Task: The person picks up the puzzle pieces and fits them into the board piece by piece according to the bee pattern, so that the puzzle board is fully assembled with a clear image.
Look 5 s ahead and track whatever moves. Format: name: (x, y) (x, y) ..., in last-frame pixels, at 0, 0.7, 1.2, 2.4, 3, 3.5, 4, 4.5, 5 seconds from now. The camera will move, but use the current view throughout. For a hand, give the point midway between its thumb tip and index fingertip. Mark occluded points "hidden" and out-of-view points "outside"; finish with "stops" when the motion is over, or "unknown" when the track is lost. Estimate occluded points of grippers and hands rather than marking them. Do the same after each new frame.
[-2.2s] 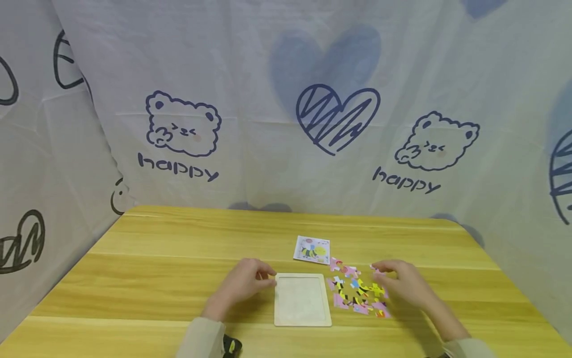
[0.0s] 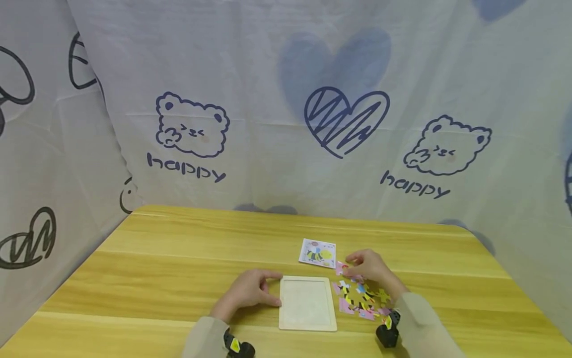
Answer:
pink corner puzzle piece with red patch: (342, 267) (342, 268) (344, 266) (328, 266) (312, 275) (300, 281) (293, 286) stops
right hand: (339, 263) (339, 266) (342, 265) (328, 257) (311, 265) (301, 271) (294, 275) stops

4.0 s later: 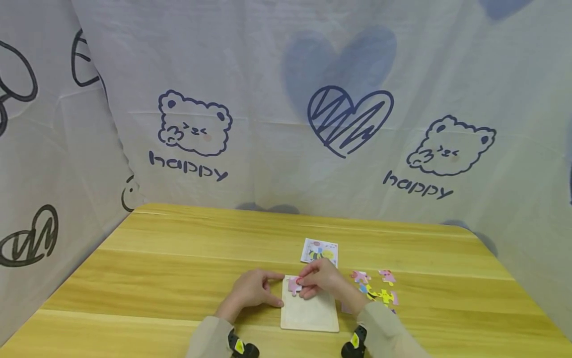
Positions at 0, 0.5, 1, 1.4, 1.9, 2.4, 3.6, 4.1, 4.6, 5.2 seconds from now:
right hand: (296, 275) (294, 277) (293, 278) (297, 283) (295, 283) (298, 278) (351, 263) (358, 267) stops

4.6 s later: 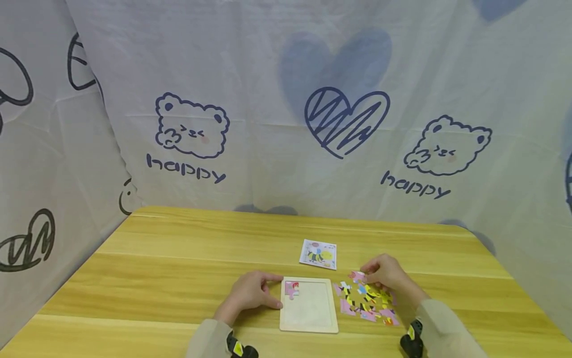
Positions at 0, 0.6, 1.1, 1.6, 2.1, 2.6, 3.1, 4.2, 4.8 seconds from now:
pink and white edge puzzle piece: (358, 276) (359, 275) (359, 274) (357, 272) (347, 271) (328, 274) (313, 282) (304, 288) (303, 289)
right hand: (356, 270) (357, 271) (358, 270) (356, 265) (346, 263) (329, 266) (314, 272) (307, 280) (300, 282)

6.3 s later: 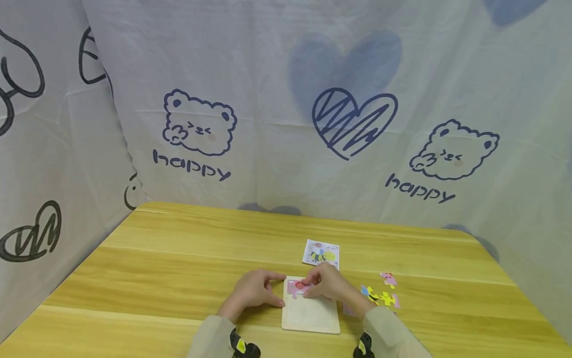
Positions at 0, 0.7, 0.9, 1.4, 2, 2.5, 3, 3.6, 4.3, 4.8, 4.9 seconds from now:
right hand: (300, 284) (304, 283) (304, 283) (305, 280) (326, 270) (348, 271) (365, 271) (373, 272) (377, 274) (381, 272) (382, 270)

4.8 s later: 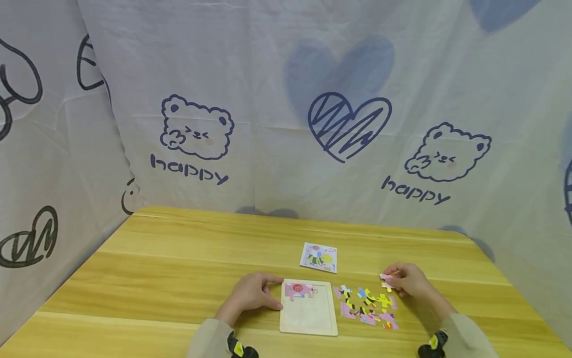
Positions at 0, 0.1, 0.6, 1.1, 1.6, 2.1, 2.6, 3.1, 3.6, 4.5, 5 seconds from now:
pink corner puzzle piece with yellow tab: (387, 280) (388, 280) (376, 275) (352, 278) (335, 283) (325, 288) (321, 290) stops
right hand: (378, 273) (379, 271) (369, 266) (347, 269) (329, 277) (322, 282) (318, 284) (317, 285) (316, 285) stops

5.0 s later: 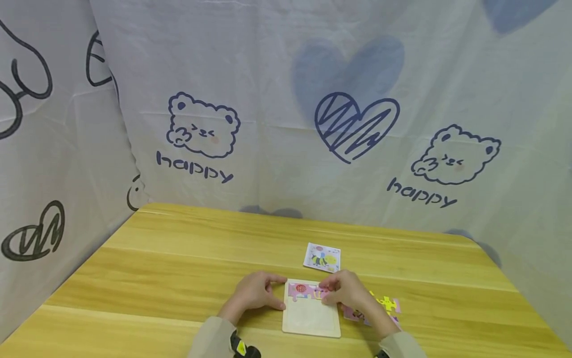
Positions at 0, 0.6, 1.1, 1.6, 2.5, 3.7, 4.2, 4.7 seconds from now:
right hand: (315, 287) (315, 288) (319, 288) (315, 286) (316, 286) (341, 284) stops

